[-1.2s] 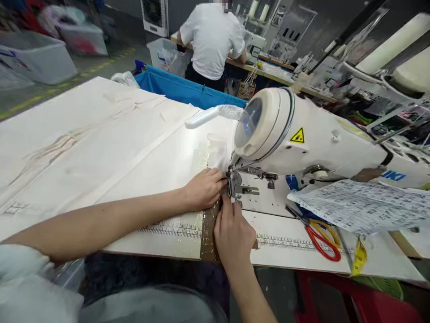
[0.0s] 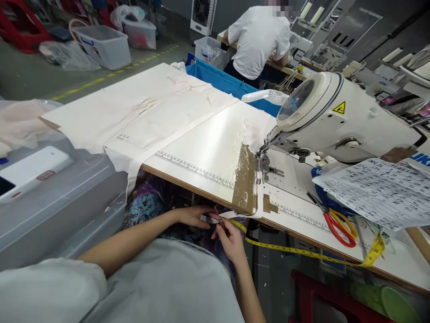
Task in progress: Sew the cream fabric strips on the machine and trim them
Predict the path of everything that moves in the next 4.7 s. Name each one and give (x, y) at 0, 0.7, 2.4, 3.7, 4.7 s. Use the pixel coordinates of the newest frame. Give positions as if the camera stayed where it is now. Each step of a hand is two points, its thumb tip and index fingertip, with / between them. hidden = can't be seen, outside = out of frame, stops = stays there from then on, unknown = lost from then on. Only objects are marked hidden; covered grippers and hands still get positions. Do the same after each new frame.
narrow cream fabric strip: (232, 214) (221, 214) (266, 196) (245, 203) (293, 176)
wooden-handled awl: (219, 220) (224, 249) (339, 179) (398, 247) hidden
left hand: (208, 229)/(216, 220) (210, 220)/(208, 225) unknown
right hand: (217, 225)/(212, 215) (216, 250)/(207, 248) (323, 177)/(320, 166) (320, 261)/(295, 204) unknown

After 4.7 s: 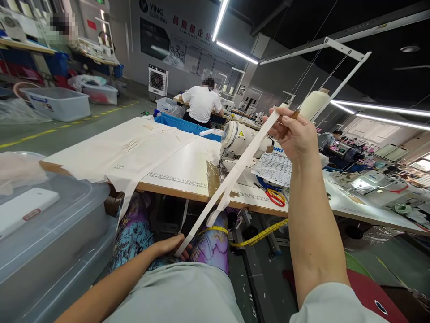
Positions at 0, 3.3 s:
narrow cream fabric strip: (239, 169) (221, 172)
sheer cream fabric piece: (212, 153) (194, 163)
wooden-handled awl: (296, 114) (219, 181)
left hand: (190, 235)/(189, 251) (206, 182)/(207, 188)
right hand: (281, 117)/(278, 111) (210, 177)/(208, 184)

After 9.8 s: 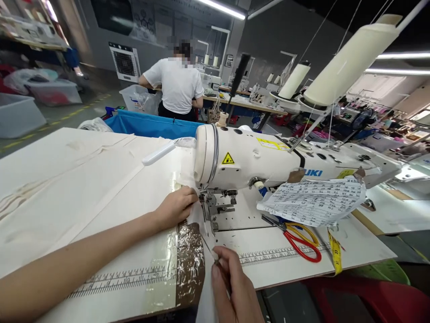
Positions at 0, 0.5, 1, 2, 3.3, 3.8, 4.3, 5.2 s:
narrow cream fabric strip: (210, 235) hidden hidden hidden hidden hidden (217, 245) (208, 229)
sheer cream fabric piece: (205, 256) (197, 219) (197, 217) (196, 217) (203, 243) (206, 255) (201, 285) (190, 264)
wooden-handled awl: (215, 257) (211, 218) (210, 217) (210, 216) hidden hidden (225, 269) (208, 242)
left hand: (192, 202)/(197, 204) (197, 200)/(198, 205) (198, 200)/(199, 203) (196, 198)/(194, 203) (192, 222)/(203, 216) (184, 219)/(203, 212) (192, 212)/(204, 209) (192, 210)/(200, 207)
right hand: (216, 265)/(212, 253) (210, 232)/(204, 220) stops

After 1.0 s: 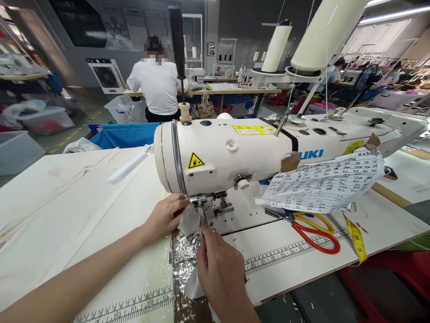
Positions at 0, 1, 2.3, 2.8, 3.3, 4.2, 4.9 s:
narrow cream fabric strip: hidden hidden hidden hidden (216, 255) (200, 241) (211, 247)
sheer cream fabric piece: (191, 226) (190, 227) (202, 254) (206, 267) (202, 306) (186, 284) (197, 281)
wooden-handled awl: (205, 223) (204, 223) hidden hidden (227, 283) (202, 256) (219, 263)
left hand: (188, 207)/(191, 209) (187, 205)/(187, 211) (187, 232)/(199, 222) (178, 231)/(198, 219) (184, 222)/(198, 216) (184, 220)/(194, 214) (184, 230)/(196, 224)

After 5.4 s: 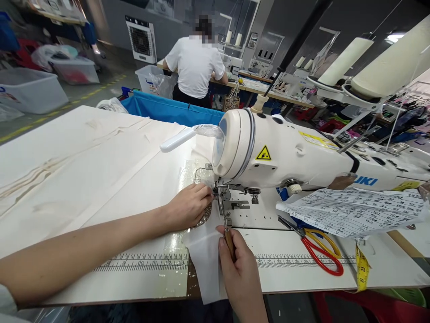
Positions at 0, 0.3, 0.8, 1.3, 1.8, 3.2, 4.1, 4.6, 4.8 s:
sheer cream fabric piece: (206, 251) (203, 249) (206, 233) (206, 223) stops
wooden-handled awl: (228, 235) (225, 236) (228, 234) (223, 222) (222, 220) stops
left hand: (208, 203)/(212, 203) (209, 206)/(211, 206) (208, 194)/(210, 198) (211, 192)/(209, 199) (212, 193)/(210, 200) (213, 193)/(208, 198) (214, 194)/(210, 199) (209, 195)/(210, 199) (209, 194)/(210, 199)
right hand: (222, 235)/(216, 229) (220, 239)/(216, 227) (222, 240)/(219, 225) (226, 229)/(219, 217) stops

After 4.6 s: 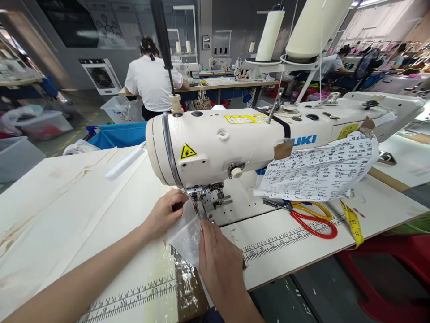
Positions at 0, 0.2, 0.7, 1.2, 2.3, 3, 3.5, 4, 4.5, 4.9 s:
narrow cream fabric strip: hidden hidden hidden hidden hidden hidden hidden (213, 248) (208, 242) (205, 240)
sheer cream fabric piece: (186, 233) (186, 233) (187, 232) (186, 233) (186, 233) (188, 242) (199, 269) (201, 278) (200, 273) (198, 268)
wooden-handled awl: (201, 223) (201, 223) (203, 223) (202, 224) (202, 224) (203, 227) (209, 248) (217, 274) (213, 261) (206, 259)
left hand: (186, 204)/(189, 208) (185, 204)/(189, 208) (188, 203)/(188, 208) (182, 207)/(190, 205) (189, 201)/(188, 206) (186, 208)/(194, 211) (190, 224)/(199, 212) (189, 230)/(200, 213) (193, 235)/(200, 213) (195, 243)/(201, 226)

